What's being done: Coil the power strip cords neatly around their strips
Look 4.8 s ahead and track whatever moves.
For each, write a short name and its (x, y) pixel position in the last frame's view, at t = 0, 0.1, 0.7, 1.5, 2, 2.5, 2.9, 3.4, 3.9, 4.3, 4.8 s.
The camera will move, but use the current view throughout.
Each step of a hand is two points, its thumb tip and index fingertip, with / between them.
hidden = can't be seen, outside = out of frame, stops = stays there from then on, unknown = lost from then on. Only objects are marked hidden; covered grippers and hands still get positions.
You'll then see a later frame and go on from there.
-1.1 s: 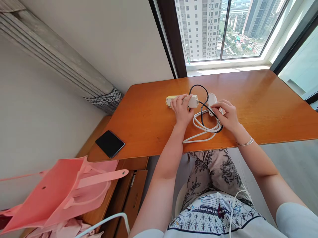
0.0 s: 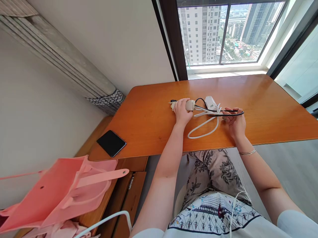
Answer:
cream power strip with black cord: (183, 106) (184, 106) (184, 107) (183, 112) (183, 112) (180, 110) (180, 111) (180, 111) (180, 111) (179, 108) (181, 111)
white power strip with white cord: (211, 104) (211, 104) (211, 104) (211, 106) (209, 107) (204, 104) (203, 103) (203, 103) (203, 106) stops
left hand: (189, 110)/(190, 100) (190, 110)/(191, 100) (191, 111)/(195, 100) (204, 120)/(196, 126) (207, 123)/(200, 129) (203, 118)/(197, 124) (200, 116)/(194, 123) (204, 120)/(202, 124) (185, 116)/(186, 106) (185, 113)/(184, 101) (186, 116)/(186, 105)
right hand: (239, 108)/(234, 111) (241, 105)/(234, 110) (229, 127)/(228, 122) (251, 120)/(244, 120) (233, 126)/(233, 121) (236, 133)/(235, 139) (282, 128)/(282, 136) (231, 128)/(232, 122) (220, 124)/(216, 119) (219, 125)/(214, 125) (233, 129)/(237, 131)

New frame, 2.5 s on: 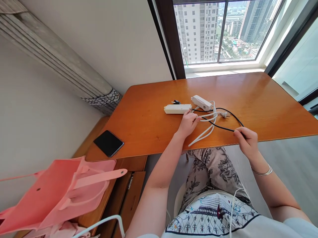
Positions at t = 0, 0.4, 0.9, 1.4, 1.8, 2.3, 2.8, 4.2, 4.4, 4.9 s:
left hand: (201, 116)/(196, 123) (198, 114)/(192, 121) (202, 118)/(200, 123) (184, 115)/(184, 104) (183, 112)/(182, 100) (184, 115)/(184, 104) (186, 115)/(185, 105) (184, 114)/(181, 104) (184, 115)/(182, 104) (184, 115)/(185, 104)
right hand: (234, 132)/(234, 137) (279, 125)/(279, 134) (230, 126)/(231, 120) (218, 122)/(215, 117) (217, 123)/(212, 123) (231, 128)/(235, 130) (228, 135)/(226, 136) (248, 94)/(245, 91) (235, 102)/(235, 98) (219, 110)/(216, 109)

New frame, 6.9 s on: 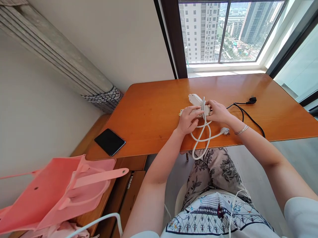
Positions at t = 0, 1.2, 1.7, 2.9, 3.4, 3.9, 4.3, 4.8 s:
cream power strip with black cord: (196, 112) (218, 93) (208, 93) (147, 105) (140, 105) (147, 106) (146, 108) (151, 114)
white power strip with white cord: (197, 101) (179, 94) stops
left hand: (200, 120)/(205, 112) (179, 103)/(182, 100) (193, 104)/(194, 91) (161, 105)/(154, 91) (153, 105)/(142, 90) (156, 105)/(146, 93) (156, 109)/(146, 97) (162, 114)/(159, 102)
right hand: (205, 116)/(204, 107) (227, 102)/(230, 91) (216, 102)/(218, 89) (261, 91)/(262, 93) (256, 100)/(266, 102) (272, 80)/(271, 79) (287, 58)/(290, 55) (265, 105)/(266, 103)

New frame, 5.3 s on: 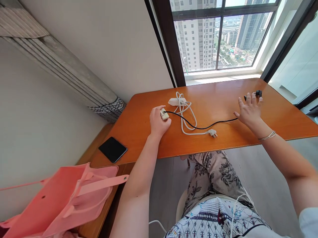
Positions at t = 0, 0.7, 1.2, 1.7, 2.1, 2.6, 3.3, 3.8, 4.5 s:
cream power strip with black cord: (162, 116) (172, 118) (194, 110) (196, 111) (195, 113) (183, 111) (184, 110) (188, 115) (187, 114)
left hand: (167, 120)/(165, 108) (178, 114)/(174, 103) (200, 102)/(196, 92) (204, 95)/(203, 101) (200, 86)/(196, 99) (162, 70)/(172, 80) (175, 75)/(184, 80) (187, 80)/(195, 95) (195, 87)/(195, 103)
right hand: (235, 110)/(240, 100) (214, 108)/(212, 112) (224, 64)/(213, 68) (224, 58)/(215, 64) (215, 64)/(208, 70) (199, 103)/(197, 95) (190, 102)/(191, 105) (188, 103)/(186, 99) (192, 96)/(192, 90)

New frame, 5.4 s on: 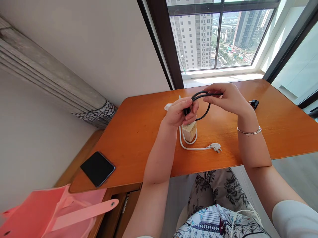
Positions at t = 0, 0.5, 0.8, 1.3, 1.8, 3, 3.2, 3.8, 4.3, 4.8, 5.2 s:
cream power strip with black cord: (189, 131) (190, 131) (190, 131) (192, 130) (193, 132) (194, 124) (189, 120) (178, 113) (182, 116) (182, 117) (190, 120)
left hand: (194, 92)/(190, 108) (192, 85)/(190, 107) (195, 91)/(190, 107) (195, 85)/(193, 105) (194, 84)/(191, 102) (156, 77)/(169, 89) (142, 73)/(160, 87) (127, 83)/(153, 89) (141, 74)/(159, 89) (138, 80)/(156, 88) (171, 83)/(180, 94)
right hand: (202, 99)/(200, 94) (201, 95)/(200, 93) (198, 95)/(196, 83) (199, 88)/(206, 96) (205, 76)/(208, 90) (196, 89)/(191, 83) (194, 103)/(189, 91) (197, 119)/(194, 111) (200, 105)/(198, 108) (203, 111)/(201, 114) (200, 115)/(194, 117)

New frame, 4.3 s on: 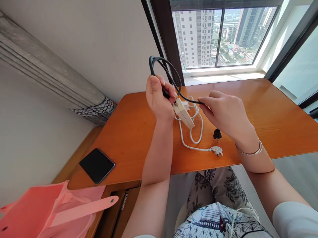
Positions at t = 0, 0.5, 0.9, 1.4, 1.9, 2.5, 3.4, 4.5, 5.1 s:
cream power strip with black cord: (184, 114) (184, 115) (192, 118) (194, 124) (191, 124) (189, 132) (192, 139) (198, 131) (193, 134)
left hand: (143, 69)/(162, 86) (140, 76)/(159, 85) (174, 79)/(183, 91) (190, 86)/(191, 97) (195, 85)/(193, 100) (210, 108)/(200, 116) (176, 79)/(184, 102) (146, 73)/(173, 91) (164, 69)/(180, 93)
right hand: (203, 103)/(201, 106) (205, 109)/(203, 112) (202, 113)/(196, 115) (201, 114)/(190, 111) (213, 110)/(212, 110) (213, 102)/(213, 87) unknown

